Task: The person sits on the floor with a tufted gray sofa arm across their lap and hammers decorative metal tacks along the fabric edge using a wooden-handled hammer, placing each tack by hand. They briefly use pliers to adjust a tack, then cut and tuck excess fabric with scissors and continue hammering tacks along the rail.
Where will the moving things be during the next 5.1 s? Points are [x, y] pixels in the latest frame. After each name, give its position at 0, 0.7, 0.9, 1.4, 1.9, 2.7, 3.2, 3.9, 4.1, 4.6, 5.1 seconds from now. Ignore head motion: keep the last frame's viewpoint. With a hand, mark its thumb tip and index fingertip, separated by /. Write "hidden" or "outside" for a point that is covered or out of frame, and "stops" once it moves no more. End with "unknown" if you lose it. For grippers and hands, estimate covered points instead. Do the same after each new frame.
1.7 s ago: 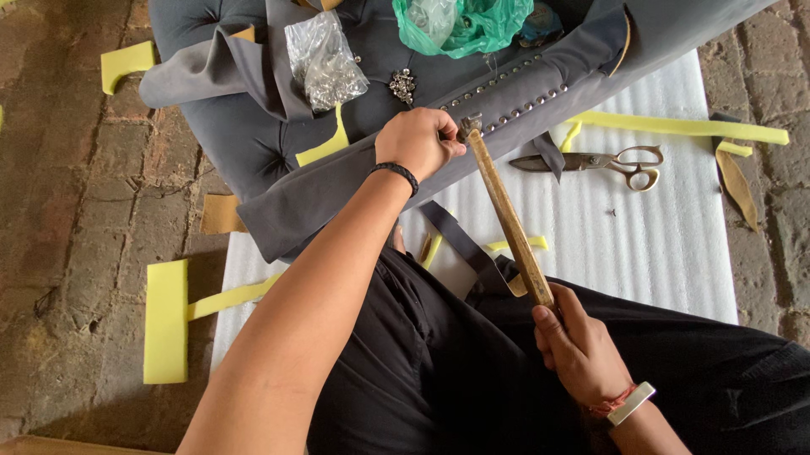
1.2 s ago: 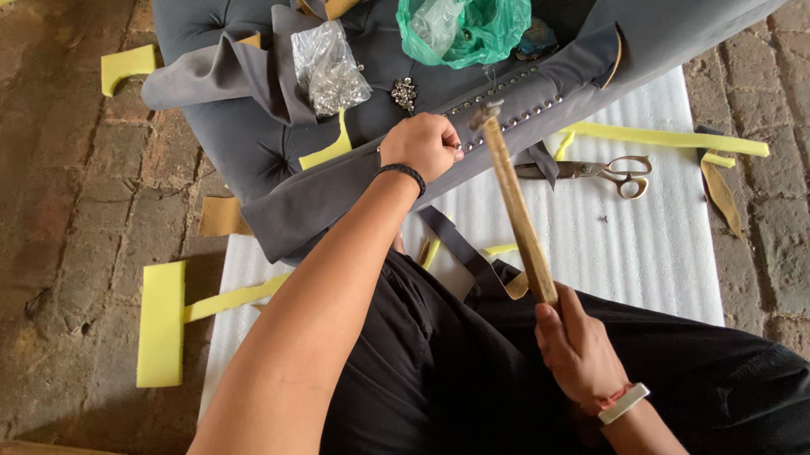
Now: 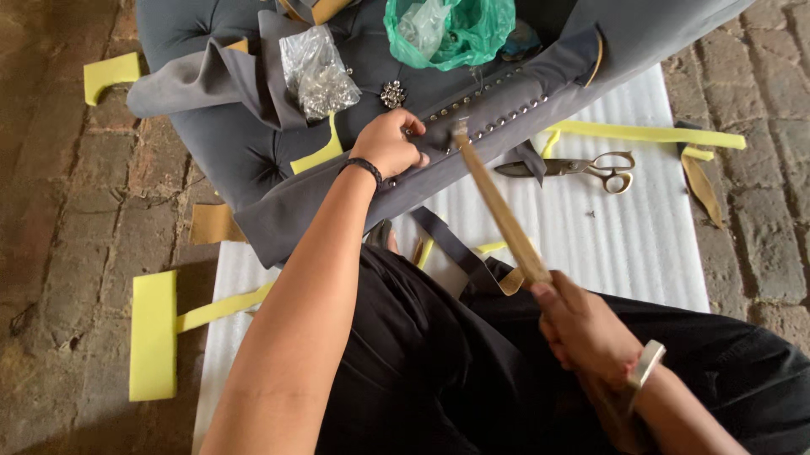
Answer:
wooden-handled hammer: [532, 265] [572, 211] [545, 239] [530, 246] [521, 256] [518, 248] [510, 222] [543, 117] [543, 106] [523, 109] [510, 120]
left hand: [425, 162]/[418, 133] [419, 155]/[419, 130] [416, 149]/[418, 127] [415, 146]/[418, 126] [445, 154]/[432, 130] [375, 114]/[374, 106] [403, 97]/[405, 96] [492, 167]/[496, 166] [487, 161]/[494, 155] [456, 157]/[468, 148] [434, 155]/[432, 148]
right hand: [536, 294]/[535, 313] [574, 265]/[569, 248] [554, 286]/[573, 298] [549, 299]/[566, 279] [515, 295]/[507, 290] [507, 297]/[511, 294] [493, 276]/[493, 269] [504, 170]/[499, 171] [508, 157]/[502, 162] [495, 151]/[490, 157] [487, 164]/[490, 167]

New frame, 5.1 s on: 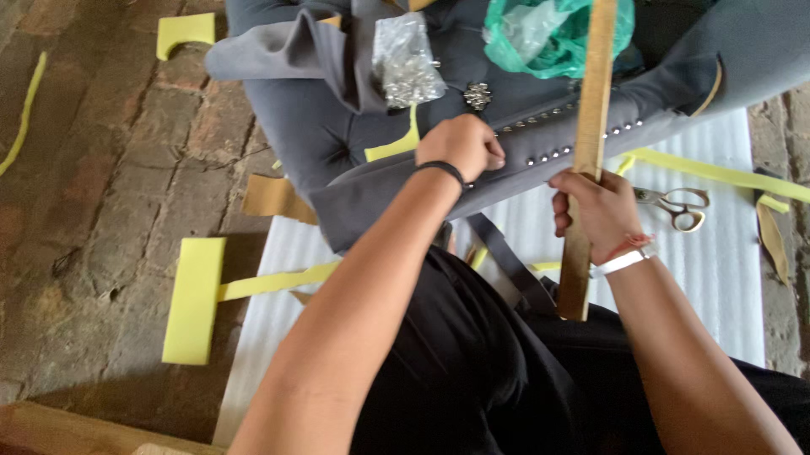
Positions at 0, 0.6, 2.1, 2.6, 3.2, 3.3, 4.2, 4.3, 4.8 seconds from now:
wooden-handled hammer: [590, 139] [546, 129] [560, 258] [544, 263] [558, 258] [566, 258] [565, 261] [600, 266] [557, 263]
left hand: [498, 163]/[497, 155] [499, 176]/[497, 167] [493, 177]/[490, 168] [494, 176]/[489, 162] [502, 176]/[499, 163] [499, 175]/[498, 162] [483, 168]/[480, 143] [478, 166]/[477, 144] [470, 147]/[473, 137]
right hand: [556, 180]/[557, 183] [525, 167]/[524, 174] [579, 344]/[568, 330] [561, 333]/[561, 314] [573, 329]/[571, 326] [578, 323]/[577, 323] [578, 325]/[569, 332] [593, 328]/[581, 318] [579, 321]/[577, 312]

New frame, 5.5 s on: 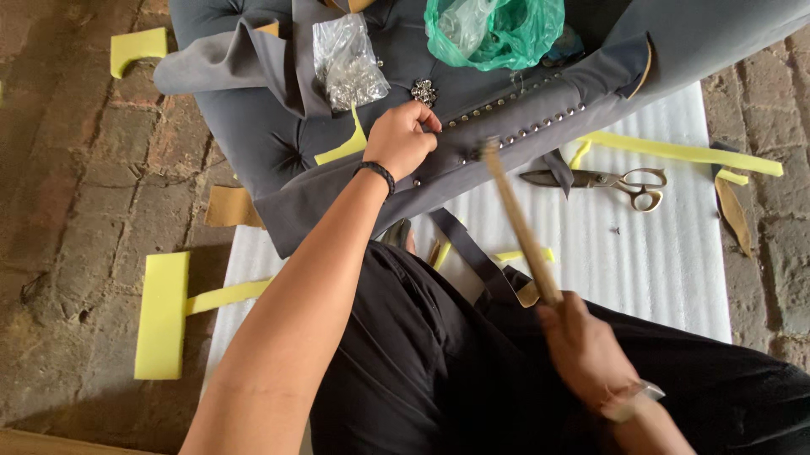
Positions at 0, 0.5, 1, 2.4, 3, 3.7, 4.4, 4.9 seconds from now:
wooden-handled hammer: [533, 253] [542, 243] [541, 232] [493, 127] [482, 127] [529, 238] [521, 252] [526, 252]
left hand: [429, 140]/[432, 131] [408, 115]/[407, 104] [423, 93]/[425, 94] [447, 172]/[448, 166] [458, 171]/[456, 162] [453, 170]/[452, 160] [449, 172]/[447, 160] [443, 174]/[433, 139]
right hand: [545, 315]/[557, 323] [526, 313]/[543, 309] [524, 304]/[527, 293] [474, 162]/[477, 170] [468, 168]/[472, 174] [535, 271]/[522, 280] [536, 309]/[537, 312] [538, 312]/[540, 321]

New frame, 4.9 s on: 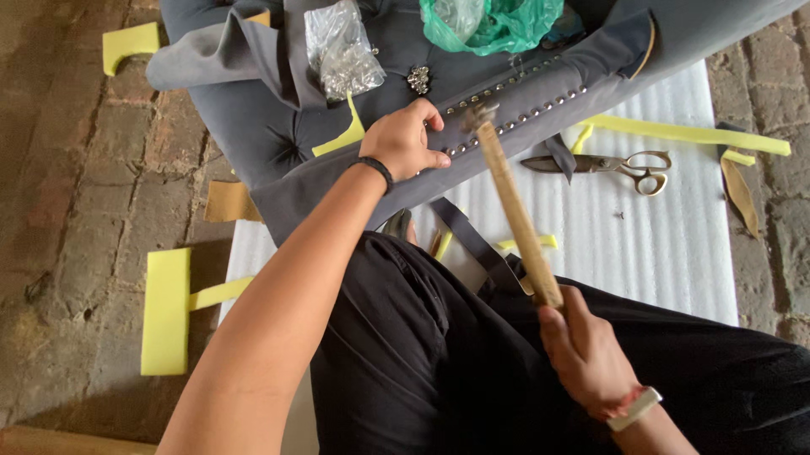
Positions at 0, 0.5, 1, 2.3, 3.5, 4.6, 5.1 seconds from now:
wooden-handled hammer: [528, 240] [543, 250] [569, 238] [546, 229] [457, 93] [461, 57] [469, 53]
left hand: [443, 163]/[432, 128] [416, 135]/[417, 115] [415, 134]/[417, 115] [413, 84]/[411, 77] [432, 135]/[431, 129] [437, 108]/[431, 103] [406, 83]/[400, 77]
right hand: [541, 299]/[543, 309] [557, 296]/[541, 300] [575, 296]/[550, 286] [529, 304]/[528, 292] [444, 135]/[442, 133] [445, 96]/[445, 105] [448, 95]/[449, 102]

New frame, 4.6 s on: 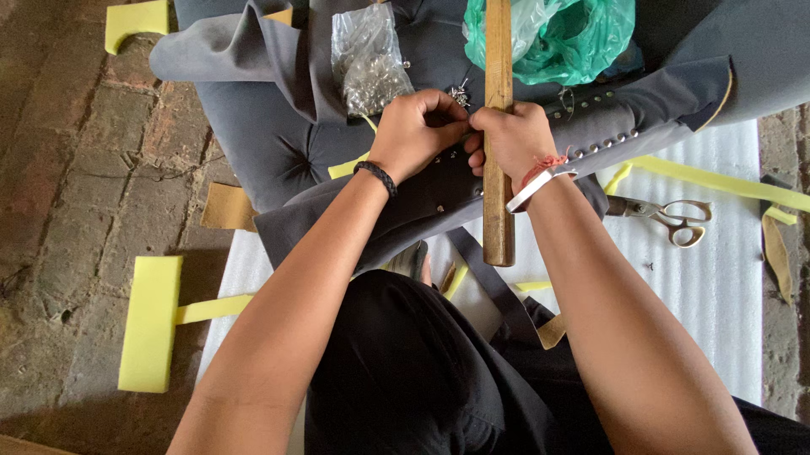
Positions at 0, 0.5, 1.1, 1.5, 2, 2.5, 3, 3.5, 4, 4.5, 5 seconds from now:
wooden-handled hammer: [499, 76] [507, 72] [522, 109] [505, 129] [496, 129] [570, 299] [534, 296] [535, 296] [622, 322] [613, 297] [562, 312]
left hand: [466, 128]/[459, 121] [435, 98]/[429, 92] [451, 174]/[467, 169] [450, 174]/[455, 164] [476, 191]/[469, 182] [462, 194]/[459, 184] [458, 191]/[454, 180] [459, 191]/[456, 175] [420, 162]/[429, 137] [422, 157]/[430, 129] [423, 155]/[430, 127]
right hand: [475, 116]/[474, 125] [478, 115]/[478, 122] [476, 175]/[474, 176] [485, 184]/[484, 191] [484, 180]/[480, 187] [557, 355]/[554, 333] [542, 351]/[547, 373] [548, 345]/[544, 355] [595, 378]/[567, 343] [573, 351]/[544, 351] [578, 351]/[565, 359]

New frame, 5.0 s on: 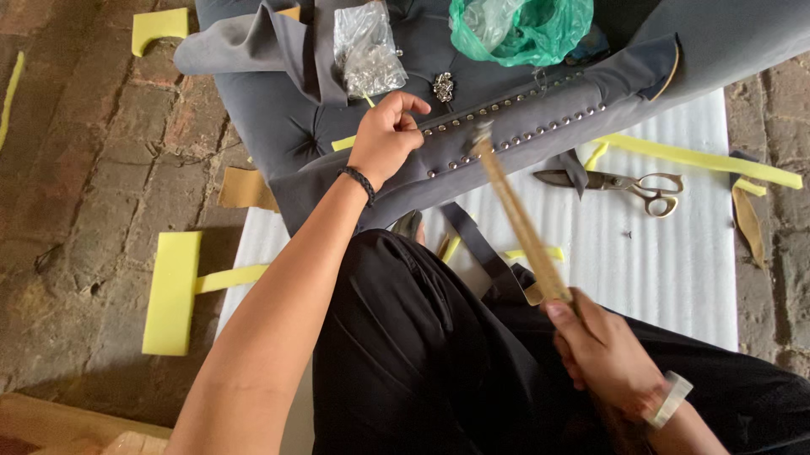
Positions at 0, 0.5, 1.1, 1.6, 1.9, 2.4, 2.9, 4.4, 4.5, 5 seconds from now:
wooden-handled hammer: [543, 268] [549, 254] [542, 261] [531, 317] stops
large metal scissors: [619, 182] [619, 182] [619, 182] [619, 182] [619, 182] [607, 187] [571, 257] [531, 233] [531, 233] [503, 256]
left hand: [418, 139]/[423, 114] [422, 137]/[424, 111] [415, 118]/[415, 114] [408, 121]/[408, 115] [406, 125]/[405, 123] [409, 133]/[408, 131] [425, 172]/[422, 150] [427, 178]/[429, 148] [428, 178]/[430, 148] [413, 177]/[428, 144]
right hand: [563, 310]/[553, 322] [552, 302]/[541, 307] [527, 319]/[532, 305] [539, 349]/[530, 316] [633, 211]/[632, 189] [634, 202]/[627, 197] [590, 308]/[616, 324] [565, 260]/[604, 295] [565, 257]/[605, 293] [536, 293]/[551, 323]

